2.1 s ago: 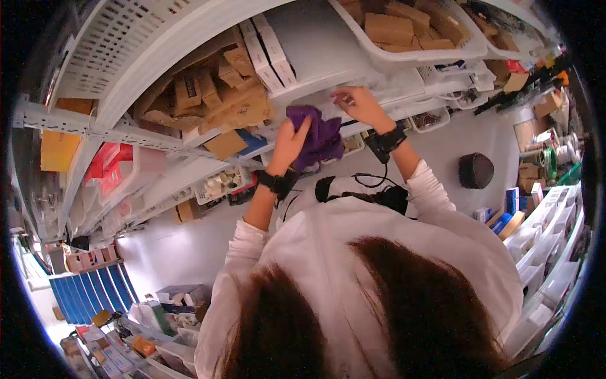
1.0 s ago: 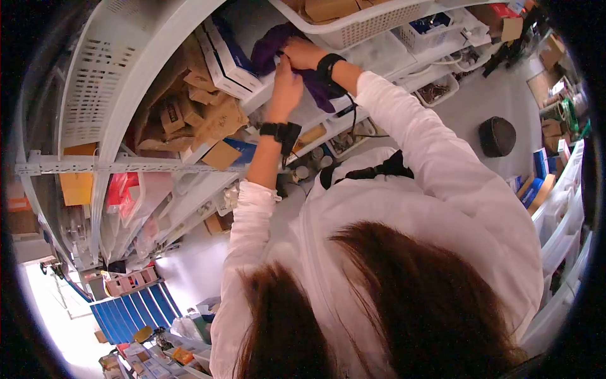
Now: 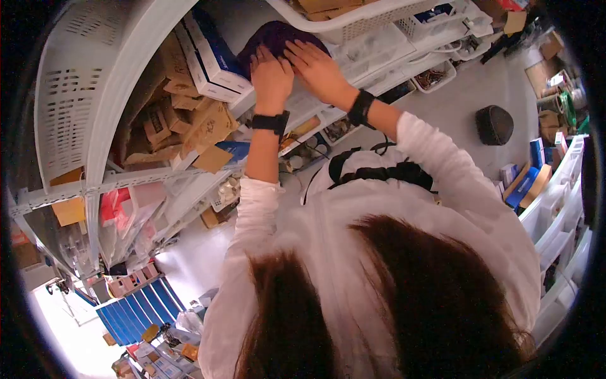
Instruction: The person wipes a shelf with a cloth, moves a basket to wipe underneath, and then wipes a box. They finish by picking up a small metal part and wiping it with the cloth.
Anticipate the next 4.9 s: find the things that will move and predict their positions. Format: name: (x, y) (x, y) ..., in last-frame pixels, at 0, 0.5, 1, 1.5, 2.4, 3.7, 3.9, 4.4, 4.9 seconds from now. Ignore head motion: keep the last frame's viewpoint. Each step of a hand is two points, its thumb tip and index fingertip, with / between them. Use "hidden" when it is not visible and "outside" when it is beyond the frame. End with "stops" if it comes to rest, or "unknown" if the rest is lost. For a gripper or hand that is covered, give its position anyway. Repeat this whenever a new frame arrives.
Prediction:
purple cloth: (279, 40) (265, 31) (252, 21) (271, 37) (349, 86) (358, 131) (366, 137) (370, 94) (361, 66)
small brown cardboard box: (325, 5) (325, 5) (325, 5) (325, 5) (325, 5) outside outside outside outside
left hand: (282, 55)/(264, 46) (274, 48)/(260, 41) (265, 34)/(248, 21) (289, 65)/(272, 49) (343, 120)/(330, 96) (370, 147)/(343, 140) (368, 147)/(342, 141) (368, 107)/(335, 94) (357, 79)/(327, 63)
right hand: (296, 66)/(287, 50) (278, 47)/(268, 30) (260, 27)/(255, 14) (300, 59)/(287, 43) (342, 119)/(328, 102) outside outside outside outside

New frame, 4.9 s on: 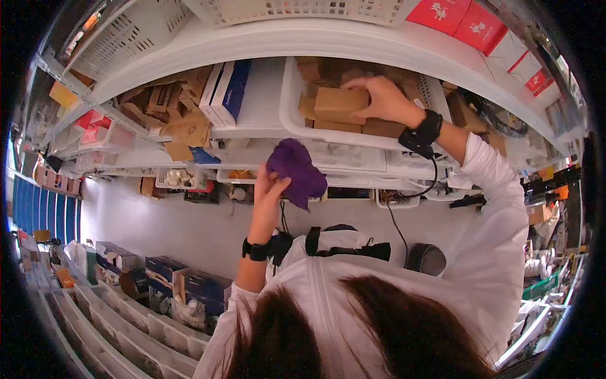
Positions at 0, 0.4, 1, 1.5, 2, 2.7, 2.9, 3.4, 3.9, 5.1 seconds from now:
purple cloth: (296, 171) (284, 195) (287, 194) (288, 187) (269, 153) (277, 117) (282, 110) (277, 104) (280, 110) (281, 114)
small brown cardboard box: (341, 104) (341, 110) (346, 91) (363, 97) (371, 99) (368, 93) (368, 94) (370, 90) (360, 87) (364, 76)
chrome metal valve: hidden hidden (319, 105) (333, 109) (341, 115) (328, 89) (326, 85) (321, 78) (318, 84) (329, 94)
left hand: (286, 179)/(279, 155) (272, 199)/(265, 180) (275, 200)/(265, 181) (278, 195)/(267, 175) (255, 146)/(260, 123) (327, 102)/(322, 86) (319, 95)/(319, 79) (313, 88)/(309, 72) (315, 95)/(307, 82) (315, 98)/(305, 84)
right hand: (354, 118)/(347, 88) (367, 90)/(371, 67) (362, 94)/(355, 69) (384, 102)/(381, 79) (393, 110)/(391, 84) (391, 111)/(398, 86) (391, 114)/(397, 88) (392, 112)/(396, 84) (376, 108)/(370, 81) (363, 105)/(360, 102)

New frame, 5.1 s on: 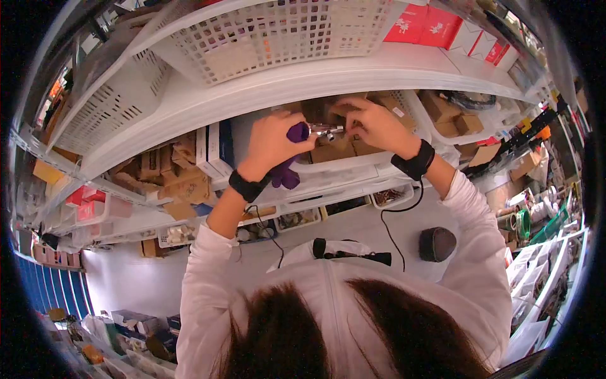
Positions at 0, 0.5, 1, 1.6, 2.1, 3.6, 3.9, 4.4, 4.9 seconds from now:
purple cloth: (288, 158) (282, 166) (271, 162) (273, 152) (280, 155) (298, 161) (289, 167) (308, 171) (307, 160)
chrome metal valve: (325, 130) (313, 126) (291, 137) (286, 178) (291, 189) (280, 192) (283, 190) (304, 193) (320, 181)
left hand: (315, 137)/(301, 126) (296, 132)/(286, 127) (248, 139)/(251, 123) (294, 182)/(250, 146) (274, 174)/(274, 145) (266, 162)/(255, 145) (270, 163)/(261, 146) (306, 173)/(293, 148) (315, 188)/(315, 162)
right hand: (356, 131)/(353, 129) (331, 134)/(327, 114) (307, 145)/(298, 158) (307, 181)/(302, 169) (316, 194)/(310, 177) (323, 186)/(324, 155) (303, 196)/(312, 168) (317, 148)/(318, 144) (324, 153)/(312, 142)

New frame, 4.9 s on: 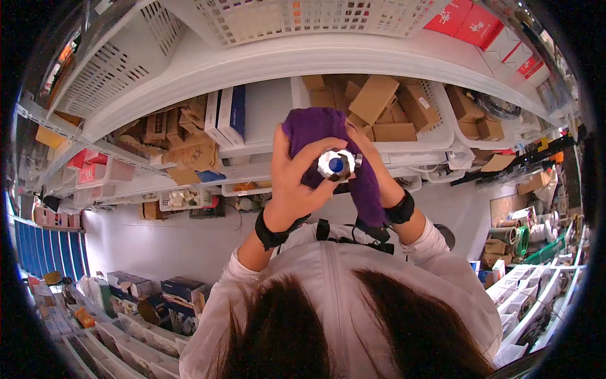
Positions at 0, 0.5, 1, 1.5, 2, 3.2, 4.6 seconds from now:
purple cloth: (327, 140) (309, 121) (313, 122) (298, 117) (286, 120) (314, 159) (357, 154)
chrome metal valve: (338, 165) (333, 161) (313, 150) (320, 159) (304, 158) (299, 193) (351, 177)
left hand: (332, 172)/(337, 143) (314, 165)/(325, 136) (276, 130)/(299, 121) (290, 133)/(283, 108) (275, 146)/(243, 105) (305, 214)/(305, 139) (362, 198)/(346, 128)
right hand: (346, 135)/(334, 121) (328, 177)/(334, 141) (311, 170)/(345, 145) (317, 165)/(343, 153) (330, 147)/(334, 151) (300, 219)/(313, 169) (358, 204)/(348, 146)

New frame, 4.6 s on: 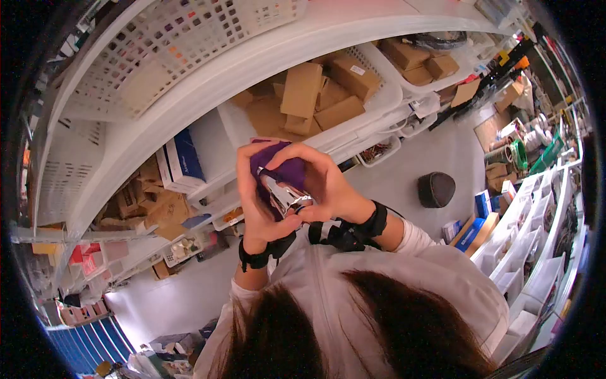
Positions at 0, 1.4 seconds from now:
purple cloth: (281, 168) (277, 155)
small brown cardboard box: (301, 90) (319, 98)
chrome metal valve: (284, 193) (241, 132)
left hand: (302, 210)/(265, 145) (226, 131)/(247, 129)
right hand: (297, 220)/(272, 162) (337, 104)/(319, 73)

